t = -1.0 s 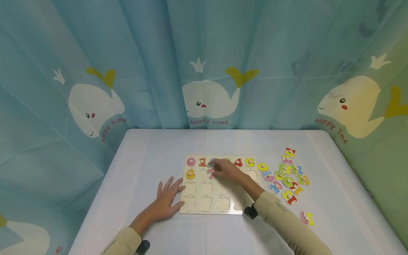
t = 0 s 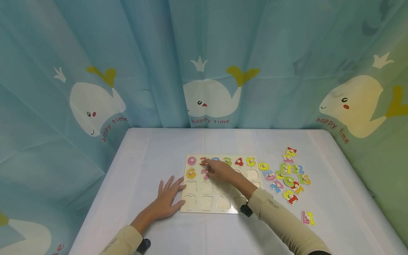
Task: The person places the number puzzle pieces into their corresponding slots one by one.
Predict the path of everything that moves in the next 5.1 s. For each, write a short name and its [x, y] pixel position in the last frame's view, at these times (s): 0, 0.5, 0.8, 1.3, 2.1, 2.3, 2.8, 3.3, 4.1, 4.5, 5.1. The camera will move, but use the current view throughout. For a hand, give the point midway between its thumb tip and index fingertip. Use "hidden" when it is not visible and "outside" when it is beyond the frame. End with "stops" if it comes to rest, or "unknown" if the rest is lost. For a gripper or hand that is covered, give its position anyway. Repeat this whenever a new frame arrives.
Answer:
right hand: [204, 169] [204, 169] [203, 170] [210, 168] [236, 160] [243, 159] [257, 159] [265, 160] [262, 163] [262, 162] [257, 163]

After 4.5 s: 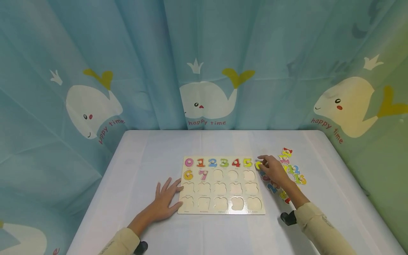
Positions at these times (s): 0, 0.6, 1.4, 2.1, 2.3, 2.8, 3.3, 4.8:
yellow number 8 puzzle piece: [259, 166] [254, 167] [248, 169] [244, 170] [242, 170] [239, 171] [234, 174] [219, 174]
right hand: [259, 163] [254, 164] [248, 165] [243, 166] [241, 167] [237, 167] [232, 170] [217, 171]

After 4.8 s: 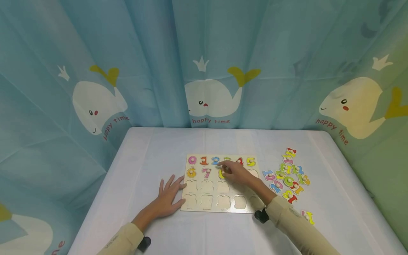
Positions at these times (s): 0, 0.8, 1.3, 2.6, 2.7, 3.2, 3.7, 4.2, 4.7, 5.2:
right hand: [220, 170] [218, 171] [222, 167] [272, 156] [277, 156] [288, 161] [289, 165] [297, 163] [287, 176] [286, 174]

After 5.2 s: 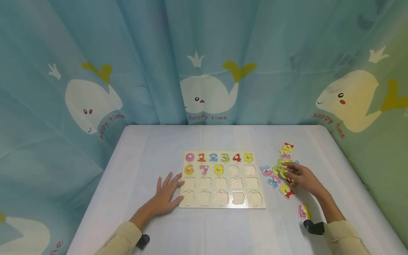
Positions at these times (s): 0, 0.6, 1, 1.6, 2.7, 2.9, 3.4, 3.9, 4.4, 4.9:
green number 9 puzzle piece: [284, 172] [274, 166] [271, 165] [266, 165] [257, 166] [251, 166] [243, 168] [237, 170] [234, 170] [234, 170]
right hand: [283, 169] [273, 162] [269, 161] [266, 162] [255, 162] [251, 163] [242, 165] [236, 167] [232, 166] [233, 166]

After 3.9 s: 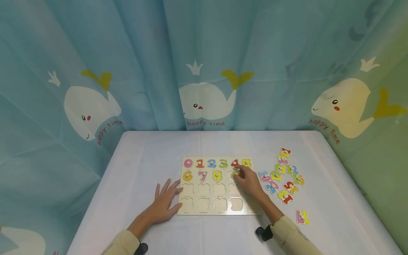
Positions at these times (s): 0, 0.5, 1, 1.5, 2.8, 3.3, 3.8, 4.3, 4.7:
right hand: [234, 172] [231, 171] [231, 171] [230, 172] [228, 171] [229, 173] [233, 172] [243, 172] [255, 167]

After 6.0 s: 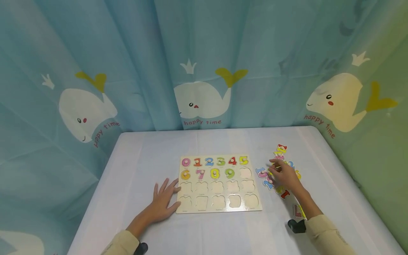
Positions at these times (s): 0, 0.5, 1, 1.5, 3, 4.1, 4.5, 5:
blue and pink number 10 puzzle piece: [262, 173] [262, 173] [260, 170] [256, 170] [249, 171] stops
right hand: [270, 166] [261, 170] [259, 167] [256, 168] [248, 168] [245, 168] stops

